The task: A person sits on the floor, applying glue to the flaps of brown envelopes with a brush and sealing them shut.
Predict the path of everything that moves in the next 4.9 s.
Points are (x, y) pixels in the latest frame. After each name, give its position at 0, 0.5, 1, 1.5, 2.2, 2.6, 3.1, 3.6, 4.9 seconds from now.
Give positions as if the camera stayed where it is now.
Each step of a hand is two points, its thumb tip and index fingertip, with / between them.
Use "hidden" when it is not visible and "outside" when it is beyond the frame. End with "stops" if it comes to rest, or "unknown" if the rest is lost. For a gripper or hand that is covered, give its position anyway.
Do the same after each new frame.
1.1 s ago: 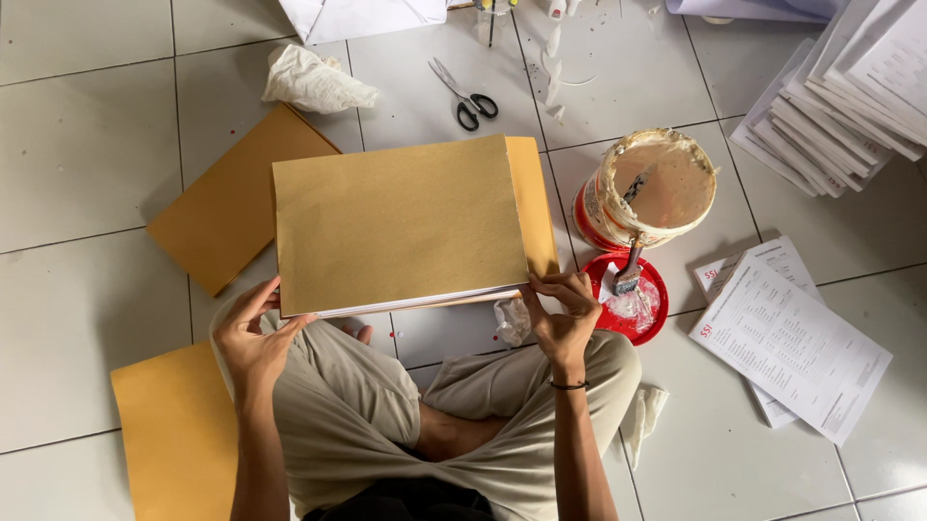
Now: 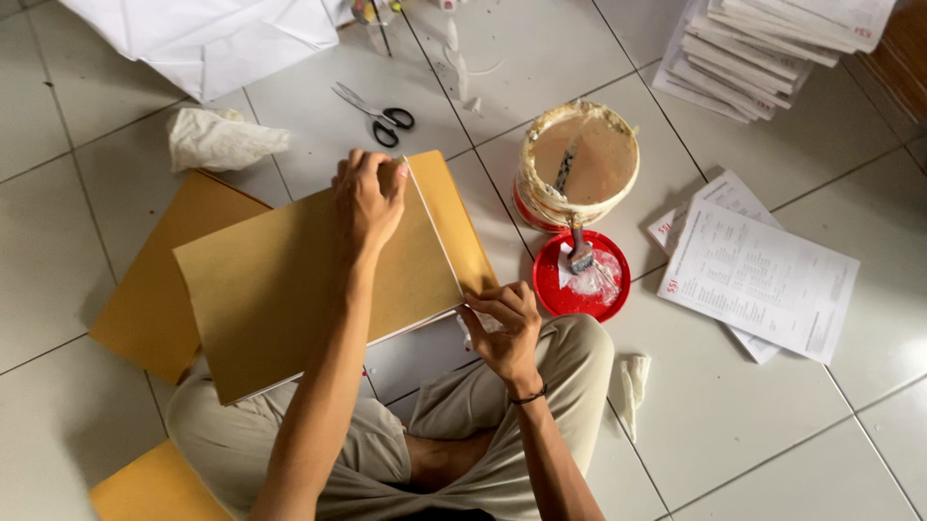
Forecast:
stack of brown covers and white paper: (333, 278) (330, 267) (331, 259) (329, 261) (339, 246) (351, 240) (364, 238) (372, 235) (355, 244)
paintbrush with dark handle: (579, 246) (580, 238) (602, 274) (644, 270) (524, 250) (530, 254) (540, 276) (553, 299) (480, 147)
right hand: (459, 305)/(466, 302) (575, 237)/(580, 237) (612, 268)/(607, 273) (684, 261)/(661, 272) (544, 225)/(529, 240) (544, 241)/(531, 253) (553, 262)/(540, 277) (574, 288)/(557, 304) (501, 125)/(486, 144)

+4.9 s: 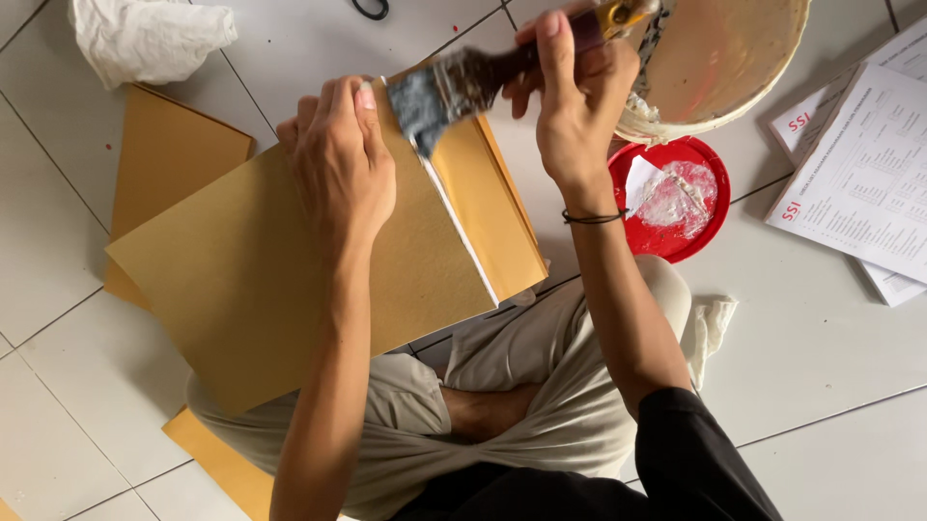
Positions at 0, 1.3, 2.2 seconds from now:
paintbrush with dark handle: (510, 65) (533, 145) (535, 96)
right hand: (552, 15)/(521, 48) (565, 95)/(542, 124) (571, 57)/(539, 77)

